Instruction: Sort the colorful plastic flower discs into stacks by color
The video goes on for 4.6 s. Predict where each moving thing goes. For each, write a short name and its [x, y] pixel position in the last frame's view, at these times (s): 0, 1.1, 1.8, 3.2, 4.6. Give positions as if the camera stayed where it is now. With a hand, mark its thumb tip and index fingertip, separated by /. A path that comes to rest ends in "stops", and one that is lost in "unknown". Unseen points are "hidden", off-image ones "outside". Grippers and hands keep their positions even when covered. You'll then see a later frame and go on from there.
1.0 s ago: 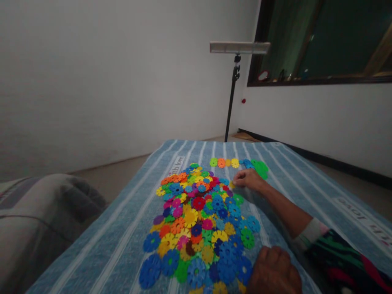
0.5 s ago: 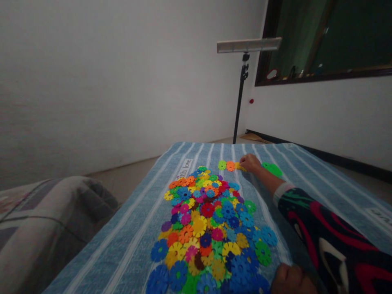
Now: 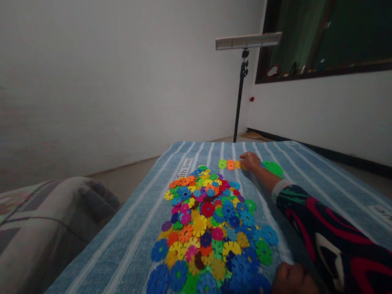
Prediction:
small yellow flower disc: hidden hidden [247, 178] [240, 165] [240, 165]
left hand: [316, 283]/[306, 290] outside [294, 272]/[290, 261] [290, 268]/[289, 263] [192, 207]/[186, 197]
right hand: [242, 161]/[239, 159] [242, 243]/[247, 237] [248, 177]/[247, 182] [246, 181]/[243, 183] outside

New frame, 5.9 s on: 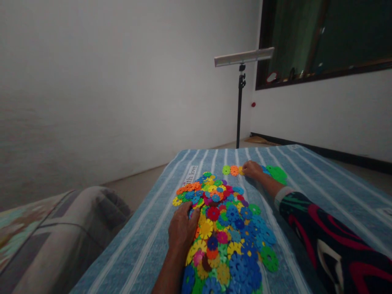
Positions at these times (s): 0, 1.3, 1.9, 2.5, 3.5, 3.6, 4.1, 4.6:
light blue flower disc: hidden hidden hidden [266, 235] [264, 226] [266, 206] [266, 172] [266, 173]
left hand: [195, 208]/[193, 203] [195, 209]/[196, 204] [189, 203]/[188, 201] stops
right hand: [245, 172]/[243, 172] [261, 224]/[259, 229] [266, 218]/[264, 225] [262, 230]/[260, 228] [265, 221]/[268, 221] [268, 202]/[270, 203] [269, 170]/[266, 170] [270, 176]/[266, 174]

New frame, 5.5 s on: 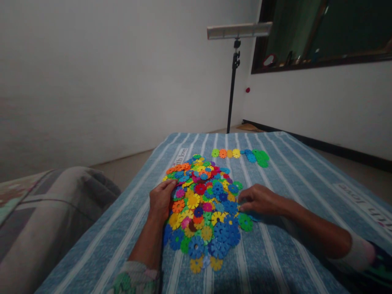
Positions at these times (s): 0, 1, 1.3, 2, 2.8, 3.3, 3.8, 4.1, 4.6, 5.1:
small pale blue flower disc: [239, 204] [242, 152] stops
blue flower disc: hidden hidden hidden [230, 207] [230, 207] [230, 207] [231, 206] [243, 180] [251, 157] [251, 158]
right hand: [241, 210]/[240, 210] [246, 151]/[244, 152] [245, 152]/[243, 153] [246, 149]/[244, 149] [237, 193]/[234, 191] [234, 212]/[237, 209] [235, 209]/[238, 205] [244, 177]/[246, 178] [254, 156]/[254, 158] [256, 157]/[253, 158]

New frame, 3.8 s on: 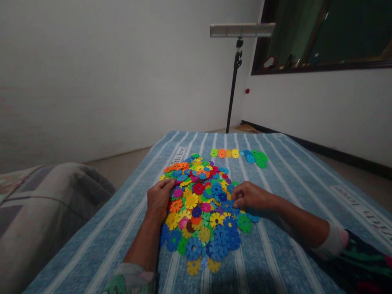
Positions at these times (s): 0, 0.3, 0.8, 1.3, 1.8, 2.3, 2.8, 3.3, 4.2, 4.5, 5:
blue flower disc: [230, 207] [243, 180] [251, 158] [251, 159] [251, 159] [251, 159] hidden hidden hidden hidden hidden
light blue flower disc: [254, 216] [254, 216] [254, 216] [254, 216] [254, 216] [254, 214] [250, 159] stops
right hand: [233, 209]/[236, 205] [243, 177]/[245, 178] [253, 157]/[253, 159] [255, 158]/[252, 159] [243, 210]/[243, 211] [256, 218]/[251, 215] [254, 159]/[254, 160] [254, 157]/[251, 156] [238, 216]/[244, 216] [241, 231]/[241, 215] [249, 230]/[249, 224]

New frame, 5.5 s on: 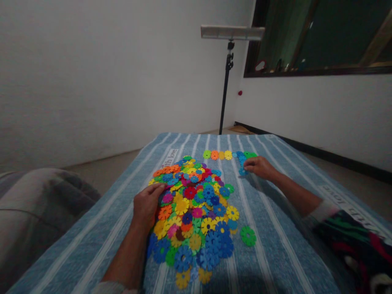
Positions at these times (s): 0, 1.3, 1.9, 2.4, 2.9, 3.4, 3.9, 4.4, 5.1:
small dark blue flower disc: hidden hidden [209, 194] [209, 194] [209, 194] [236, 169] [248, 161] [243, 165] [250, 169]

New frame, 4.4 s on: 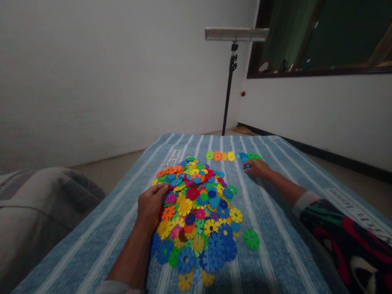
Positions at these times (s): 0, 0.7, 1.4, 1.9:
small dark blue flower disc: [247, 167] [253, 170] [251, 180] [251, 172]
left hand: [170, 186]/[169, 185] [169, 186]/[169, 186] [168, 185]/[167, 185] [158, 183]/[158, 183]
right hand: [247, 170]/[243, 168] [251, 174]/[248, 172] [249, 183]/[247, 183] [250, 173]/[248, 171]

